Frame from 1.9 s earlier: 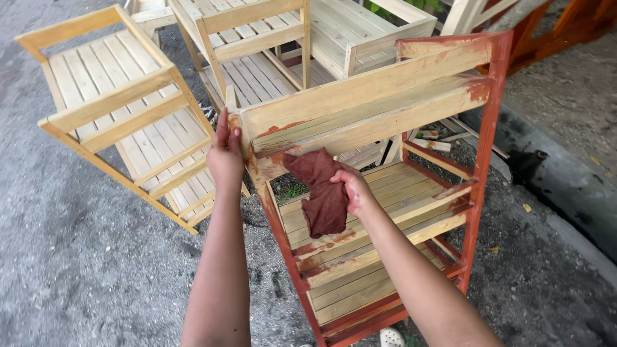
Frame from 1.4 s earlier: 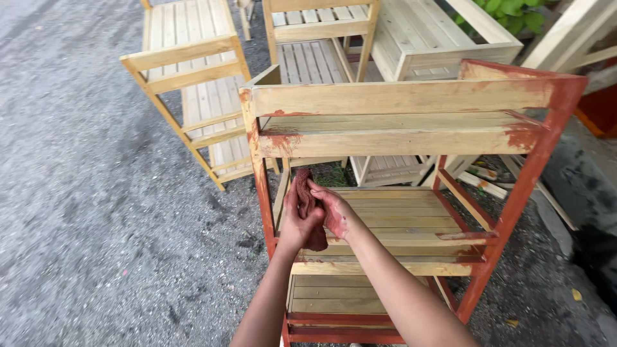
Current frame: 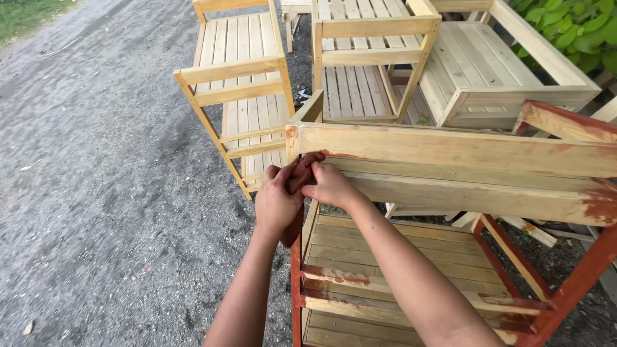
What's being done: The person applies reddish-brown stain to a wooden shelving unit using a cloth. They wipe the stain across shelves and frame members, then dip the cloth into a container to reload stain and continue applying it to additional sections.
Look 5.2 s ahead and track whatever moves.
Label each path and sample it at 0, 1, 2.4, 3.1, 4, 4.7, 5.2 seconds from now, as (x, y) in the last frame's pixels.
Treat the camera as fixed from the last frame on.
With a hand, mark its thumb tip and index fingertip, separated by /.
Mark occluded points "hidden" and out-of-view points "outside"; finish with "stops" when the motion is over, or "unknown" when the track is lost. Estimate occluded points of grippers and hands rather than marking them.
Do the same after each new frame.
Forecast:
reddish-brown stained cloth: (299, 188) (286, 191) (321, 271) (363, 239) (313, 180) (319, 172) (508, 197)
left hand: (300, 189)/(294, 165) (290, 184)/(279, 167) (312, 261)/(313, 243) (353, 240)/(355, 206) (321, 159)/(309, 155) (347, 167)/(335, 165) (561, 194)/(551, 196)
right hand: (304, 190)/(309, 171) (296, 178)/(304, 164) (334, 240)/(334, 238) (421, 201)/(420, 197) (463, 225)/(486, 195) (509, 227)/(543, 199) (509, 236)/(528, 207)

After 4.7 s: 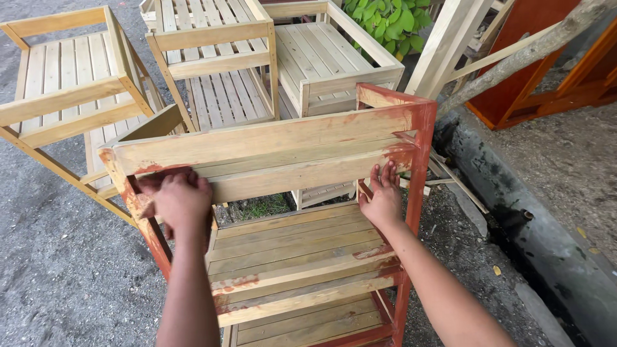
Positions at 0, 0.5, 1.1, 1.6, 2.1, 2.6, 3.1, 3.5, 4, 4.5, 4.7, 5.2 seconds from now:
reddish-brown stained cloth: (174, 191) (353, 170) (225, 178) (167, 192) (355, 167) (369, 165) (241, 183) (168, 200) (222, 199) (140, 217) (184, 212) (162, 208)
left hand: (203, 178)/(192, 179) (384, 157)/(380, 160) (245, 178)/(234, 174) (194, 175)/(181, 180) (381, 166)/(378, 149) (401, 158)/(398, 145) (250, 185)/(249, 169) (173, 193)/(165, 182) (227, 179)/(213, 185) (146, 194)/(137, 207) (188, 194)/(170, 201) (162, 187)/(157, 196)
right hand: (363, 194)/(377, 164) (362, 202)/(368, 173) (367, 201)/(377, 168) (379, 197)/(375, 170) (416, 207)/(408, 192) (404, 216)/(396, 203) (361, 195)/(359, 178) (355, 197)/(353, 175) (316, 188)/(315, 156) (317, 188)/(315, 157) (317, 185)/(315, 157) (320, 182)/(316, 156)

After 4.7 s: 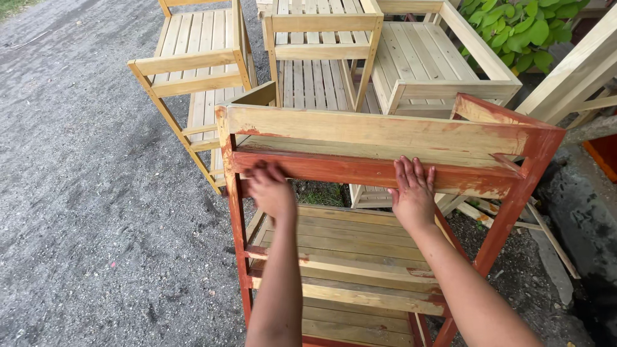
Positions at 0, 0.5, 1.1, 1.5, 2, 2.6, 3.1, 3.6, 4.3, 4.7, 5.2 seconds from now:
reddish-brown stained cloth: (263, 181) (247, 173) (235, 162) (342, 180) (465, 197) (278, 178) (307, 177) (461, 198) (351, 183) (238, 183) (262, 166)
left hand: (271, 166)/(254, 168) (252, 154)/(245, 162) (239, 145)/(233, 154) (354, 160)/(341, 158) (507, 199)/(497, 183) (280, 170)/(268, 155) (317, 167)/(299, 157) (505, 208)/(492, 194) (366, 189)/(366, 175) (242, 156)/(232, 157) (269, 144)/(258, 147)
right hand: (391, 190)/(397, 162) (395, 187)/(399, 160) (392, 192)/(395, 161) (436, 203)/(441, 184) (512, 246)/(516, 233) (440, 213)/(448, 203) (466, 225)/(474, 215) (528, 255)/(532, 244) (453, 225)/(456, 215) (406, 222)/(408, 212) (431, 226)/(430, 218)

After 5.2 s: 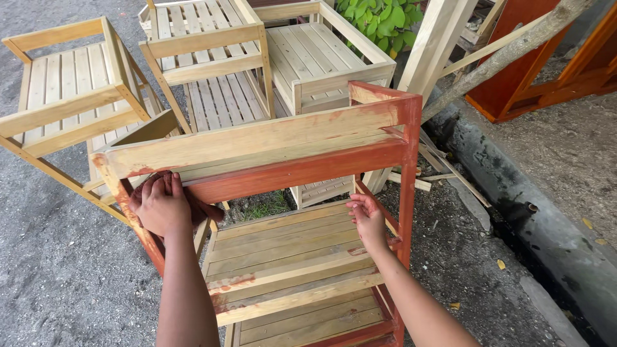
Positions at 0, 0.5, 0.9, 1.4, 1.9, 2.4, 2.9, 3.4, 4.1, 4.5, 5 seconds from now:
reddish-brown stained cloth: (174, 198) (273, 175) (377, 156) (360, 175) (217, 202) (208, 197) (376, 169) (354, 174) (161, 222) (152, 226) (144, 158)
left hand: (173, 174)/(164, 179) (299, 161)/(283, 160) (409, 151)/(390, 137) (358, 167)/(351, 147) (215, 191)/(199, 176) (227, 186)/(211, 178) (399, 177)/(399, 158) (371, 181)/(370, 161) (163, 210)/(144, 195) (95, 199)/(89, 200) (136, 128)/(102, 122)
right hand: (355, 205)/(352, 198) (368, 201)/(364, 195) (425, 198)/(423, 191) (408, 194)/(406, 188) (361, 209)/(359, 203) (378, 215)/(374, 210) (440, 222)/(436, 217) (412, 212)/(408, 208) (328, 218)/(324, 216) (319, 208)/(315, 204) (317, 139)/(319, 118)

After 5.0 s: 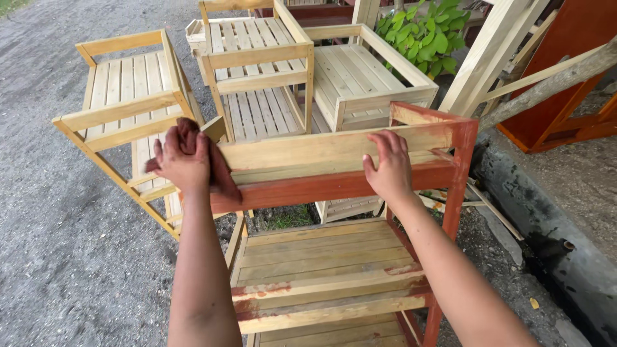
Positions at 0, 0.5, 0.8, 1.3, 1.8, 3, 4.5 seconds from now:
reddish-brown stained cloth: (204, 162) (247, 163) (321, 157) (283, 155) (163, 131) (164, 160) (184, 137)
left hand: (201, 133)/(174, 126) (254, 129)/(241, 126) (334, 123)/(322, 120) (277, 130)/(267, 121) (116, 100)/(111, 108) (186, 138)/(174, 135) (195, 131)/(188, 128)
right hand: (368, 156)/(372, 137) (358, 156)/(370, 128) (358, 157)/(370, 129) (364, 155)/(376, 128) (365, 155)/(377, 127) (228, 169)/(239, 144) (227, 168)/(239, 143)

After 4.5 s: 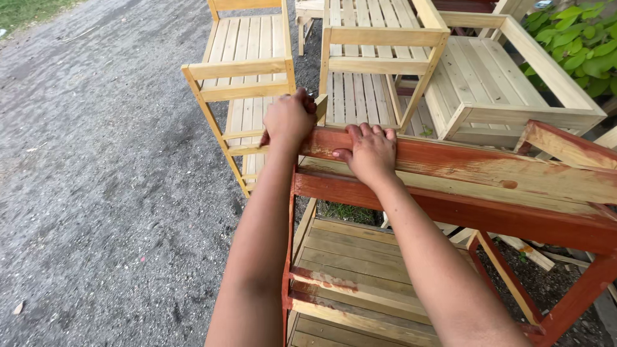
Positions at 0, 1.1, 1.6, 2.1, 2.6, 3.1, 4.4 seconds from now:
reddish-brown stained cloth: (297, 112) (293, 126) (280, 231) (257, 199) (277, 236) (261, 229) (263, 158)
left hand: (310, 107)/(303, 103) (302, 142)/(289, 111) (294, 239)/(281, 220) (267, 203)/(246, 182) (287, 238)/(276, 219) (269, 226)/(248, 211) (258, 128)/(237, 104)
right hand: (332, 154)/(350, 130) (334, 153)/(352, 125) (327, 208)/(329, 194) (322, 227)/(321, 217) (338, 242)/(337, 235) (329, 248)/(327, 243) (355, 283)/(353, 280)

